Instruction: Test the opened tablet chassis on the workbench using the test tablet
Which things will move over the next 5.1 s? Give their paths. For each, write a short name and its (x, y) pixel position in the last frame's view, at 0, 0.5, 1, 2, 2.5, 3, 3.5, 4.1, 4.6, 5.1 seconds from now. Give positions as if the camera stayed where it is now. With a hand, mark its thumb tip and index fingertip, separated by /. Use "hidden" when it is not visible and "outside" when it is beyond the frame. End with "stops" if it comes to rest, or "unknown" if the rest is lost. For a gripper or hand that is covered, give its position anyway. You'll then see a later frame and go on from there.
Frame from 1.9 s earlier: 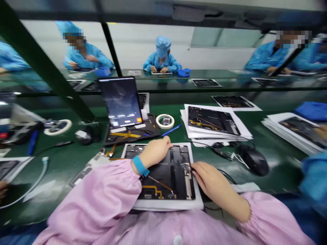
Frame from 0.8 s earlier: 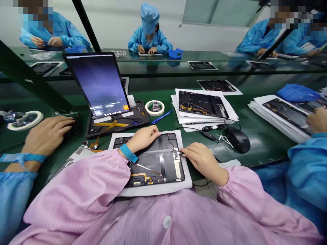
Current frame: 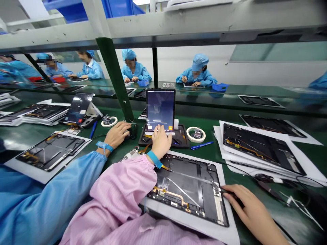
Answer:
black adapter cable with angled plug: hidden hidden hidden hidden hidden hidden (238, 174) (236, 189) (226, 193) (227, 192)
left hand: (169, 134)/(163, 127) (163, 135)/(159, 130) (162, 133)/(157, 126) (161, 127)/(159, 118) (165, 124)/(163, 113) (191, 143)/(192, 139) (203, 163)/(200, 166) stops
right hand: (226, 196)/(222, 190) (225, 195)/(222, 189) (225, 195)/(222, 189) (225, 195)/(222, 189) (225, 195)/(222, 189) (227, 196)/(220, 186) (231, 175)/(228, 177) (240, 201)/(231, 182) (228, 192)/(222, 192) (228, 190)/(225, 192)

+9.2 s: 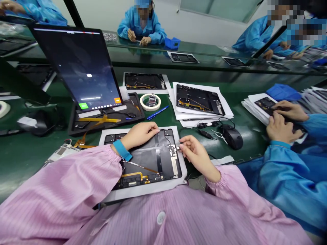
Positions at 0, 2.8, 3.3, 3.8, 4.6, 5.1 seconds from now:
blue pen: (158, 112) (158, 112) (158, 112) (197, 113) (191, 138) (172, 119)
orange flex ribbon cable: hidden hidden hidden (107, 152) (122, 151) (118, 151)
left hand: (159, 130)/(157, 132) (160, 129)/(159, 130) (160, 127)/(160, 125) (83, 103)/(78, 103) (130, 153)/(120, 152) (120, 152)/(121, 154)
right hand: (178, 146)/(179, 143) (193, 147)/(188, 138) (174, 129)/(170, 126) (174, 113)/(177, 114) (172, 136)/(175, 140) (171, 118)/(170, 118)

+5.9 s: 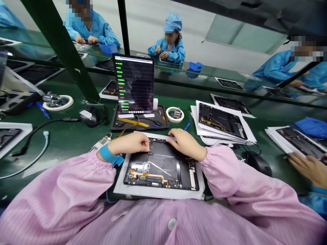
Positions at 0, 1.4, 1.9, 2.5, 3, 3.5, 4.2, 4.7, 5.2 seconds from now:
opened tablet chassis on white sheet: (162, 163) (184, 85) (184, 85) (184, 85) (184, 85) (184, 85) (184, 85) hidden hidden
opened tablet chassis on white sheet: (232, 105) (232, 105) (222, 101) (214, 100) (230, 69) (196, 115) (165, 158) (162, 158) (162, 158)
orange flex ribbon cable: (147, 152) (149, 124) (149, 124) (150, 123) (150, 124) (128, 114) (142, 149) (143, 151) (144, 152)
left hand: (150, 149)/(147, 151) (145, 122)/(142, 125) unknown
right hand: (168, 138)/(170, 135) (249, 92)/(251, 92) (237, 107)/(240, 108) (231, 105)/(233, 106) (260, 69)/(266, 63) unknown

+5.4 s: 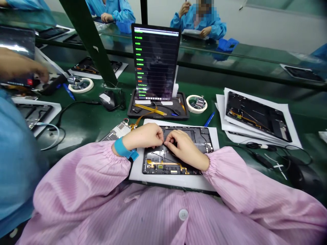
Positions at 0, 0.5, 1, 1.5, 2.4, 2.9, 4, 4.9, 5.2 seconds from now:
left hand: (159, 143)/(161, 145) (160, 144)/(162, 145) (164, 144)/(163, 145) (168, 146)/(164, 145) (180, 105)/(176, 99) (197, 129)/(190, 128) (201, 137)/(193, 138) (206, 138)/(199, 141) (206, 137)/(198, 139)
right hand: (166, 143)/(168, 144) (166, 142)/(168, 143) (168, 141)/(169, 143) (170, 140)/(171, 141) (170, 142)/(170, 142) (236, 164)/(233, 160) (231, 163)/(224, 163) (229, 172)/(219, 167) (227, 170)/(218, 164)

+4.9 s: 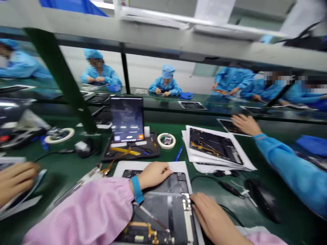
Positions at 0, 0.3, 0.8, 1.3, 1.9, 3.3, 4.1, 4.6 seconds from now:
left hand: (172, 172)/(168, 176) (171, 171)/(167, 174) (170, 172)/(165, 176) (170, 172)/(166, 176) (112, 135)/(111, 132) unknown
right hand: (197, 206)/(187, 202) (194, 204)/(187, 200) (198, 203)/(190, 197) (194, 204)/(187, 197) (192, 203)/(188, 195) (192, 202)/(188, 194) (197, 206)/(189, 200) (199, 210)/(198, 206)

